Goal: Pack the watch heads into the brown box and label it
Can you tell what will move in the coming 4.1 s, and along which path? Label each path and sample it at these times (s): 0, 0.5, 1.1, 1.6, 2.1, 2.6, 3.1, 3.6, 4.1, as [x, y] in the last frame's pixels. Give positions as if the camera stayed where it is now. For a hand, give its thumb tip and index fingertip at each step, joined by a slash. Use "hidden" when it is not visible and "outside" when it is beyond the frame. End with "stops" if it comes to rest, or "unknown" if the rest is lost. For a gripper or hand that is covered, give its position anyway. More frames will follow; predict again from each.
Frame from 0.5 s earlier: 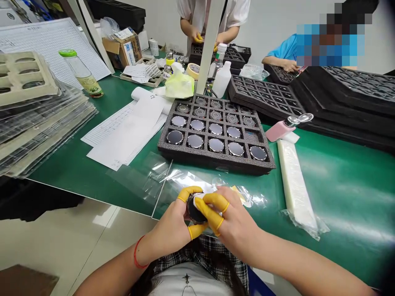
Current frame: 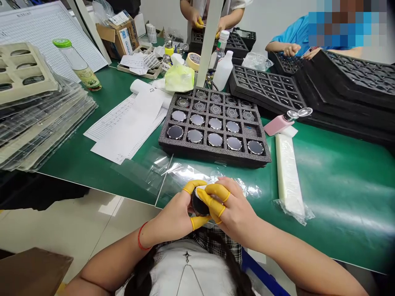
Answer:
round black-faced watch head: [200, 201] [205, 197] [200, 189] [198, 186] [200, 189] [197, 183] [196, 183] [194, 178] [192, 172]
small white wiping cloth: [201, 192] [205, 197] [219, 175] [210, 177] [208, 173] [215, 180] [206, 175] [200, 185] [216, 179]
left hand: [213, 217]/[209, 188] [217, 217]/[216, 187] [209, 205]/[207, 180] [207, 197]/[203, 176] [208, 199]/[205, 177] [207, 195]/[202, 174] [204, 192]/[198, 171] [198, 188]/[190, 165] [203, 180]/[191, 160]
right hand: [210, 199]/[196, 197] [213, 211]/[198, 209] [228, 187]/[215, 187] [218, 190]/[200, 184] [218, 185]/[200, 180] [223, 192]/[207, 186] [216, 184]/[203, 182] [209, 197]/[193, 190] [222, 189]/[212, 175]

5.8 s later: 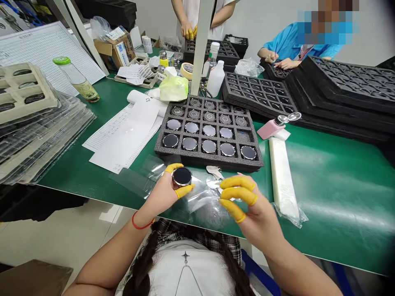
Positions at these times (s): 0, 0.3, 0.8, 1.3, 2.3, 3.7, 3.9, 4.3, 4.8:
round black-faced watch head: [181, 176] [196, 191] [197, 194] [197, 195] [197, 195] [201, 195] [202, 192] [244, 132] [243, 135]
left hand: [195, 186]/[185, 169] [205, 205]/[202, 182] [206, 206]/[204, 181] [207, 208]/[204, 182] [207, 209]/[204, 183] [208, 209]/[206, 185] [209, 208]/[205, 178] [204, 206]/[202, 183] [200, 197]/[202, 183]
right hand: [220, 195]/[218, 200] [208, 184]/[211, 191] [202, 189]/[207, 193] [201, 190]/[207, 191] [201, 192]/[207, 192] unknown

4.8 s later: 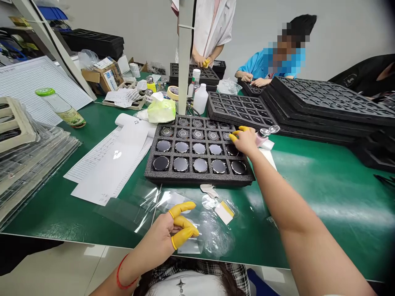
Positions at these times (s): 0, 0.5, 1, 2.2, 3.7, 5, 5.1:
round black-faced watch head: [228, 136] [208, 163] [189, 232] [171, 219] [189, 227] [189, 229] [190, 230]
small white wiping cloth: [209, 190] [209, 190] [209, 190] [209, 190] [189, 245] [203, 237] [206, 228]
left hand: [196, 228]/[197, 207] [191, 224]/[193, 197] [201, 248]/[204, 220] [183, 231]/[174, 202] [200, 251]/[197, 214] stops
right hand: [230, 136]/[231, 136] [211, 163]/[209, 159] [195, 228]/[177, 230] [212, 208]/[204, 199] [197, 254]/[182, 253] [210, 243]/[198, 244] [214, 234]/[200, 235]

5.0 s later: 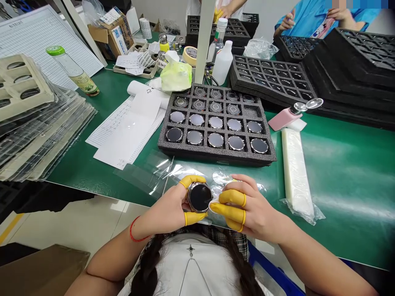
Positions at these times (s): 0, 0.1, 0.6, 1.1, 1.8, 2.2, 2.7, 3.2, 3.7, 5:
round black-faced watch head: [199, 197] [201, 197] [202, 196] [203, 196] [182, 172] [178, 176] [190, 180] [190, 179] [193, 178] [201, 191]
small white wiping cloth: [214, 205] [218, 197] [206, 211] [225, 184] [223, 168] stops
left hand: [209, 215]/[207, 186] [210, 216]/[208, 186] [207, 215]/[207, 185] [214, 213]/[209, 186] [199, 183]/[183, 157] [195, 188]/[178, 158] [204, 196]/[192, 168] [205, 195]/[192, 170] [203, 191]/[194, 167] [209, 205]/[206, 176]
right hand: [221, 210]/[209, 210] [226, 203]/[212, 203] [213, 216]/[201, 216] [232, 189]/[217, 189] [219, 189]/[215, 175] [207, 194]/[202, 173] [211, 193]/[205, 172] [212, 191]/[206, 193] [231, 183]/[232, 187] [205, 184]/[209, 186]

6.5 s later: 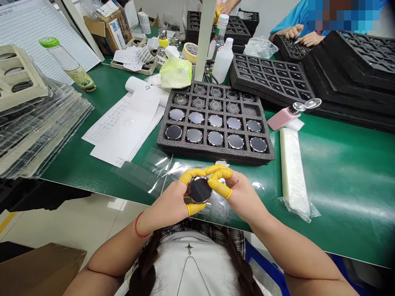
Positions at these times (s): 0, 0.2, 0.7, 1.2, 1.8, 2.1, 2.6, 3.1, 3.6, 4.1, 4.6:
round black-faced watch head: [199, 190] [198, 187] [203, 192] [206, 193] [210, 191] [257, 113] [250, 110] stops
round black-faced watch head: [233, 108] [233, 108] [233, 108] [233, 108] [233, 108] [233, 108] [233, 108] [233, 108] [194, 186] [199, 197] [200, 203]
left hand: [207, 204]/[204, 177] [207, 201]/[203, 176] [211, 205]/[208, 180] [214, 208]/[213, 181] [211, 207]/[209, 174] [206, 198]/[205, 179] [202, 189]/[205, 177] [203, 188]/[205, 174] [208, 203]/[204, 168] [206, 213]/[214, 199] [206, 220]/[214, 212]
right hand: [205, 181]/[210, 186] [211, 177]/[212, 172] [196, 194]/[198, 193] [200, 189]/[196, 188] unknown

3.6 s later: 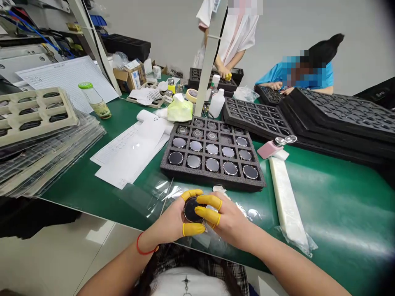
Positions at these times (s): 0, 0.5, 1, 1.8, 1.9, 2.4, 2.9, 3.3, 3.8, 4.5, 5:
round black-faced watch head: [193, 210] [198, 223] [200, 230] [196, 215] [196, 215] [198, 217] [197, 226] [202, 226] [199, 224] [197, 213] [184, 195]
small white wiping cloth: [219, 190] [219, 190] [219, 190] [217, 190] [214, 193] [204, 209] [197, 225] [209, 234] [221, 204] [209, 219] [216, 200]
left hand: [207, 227]/[203, 193] [205, 240]/[212, 225] [204, 249]/[212, 239] [203, 232]/[199, 203] [204, 233]/[200, 204] [206, 234]/[202, 205] [212, 248]/[212, 213] [211, 249]/[211, 217] [208, 246]/[208, 214] [206, 230]/[200, 202] [199, 207]/[184, 180]
right hand: [205, 212]/[194, 215] [201, 230]/[185, 226] [207, 235]/[189, 230] [220, 193]/[212, 191] [218, 197]/[208, 192] [212, 220]/[197, 213] [205, 238]/[188, 239] [218, 243]/[205, 246] [228, 207]/[211, 209] [219, 227]/[202, 224] [207, 223]/[201, 208]

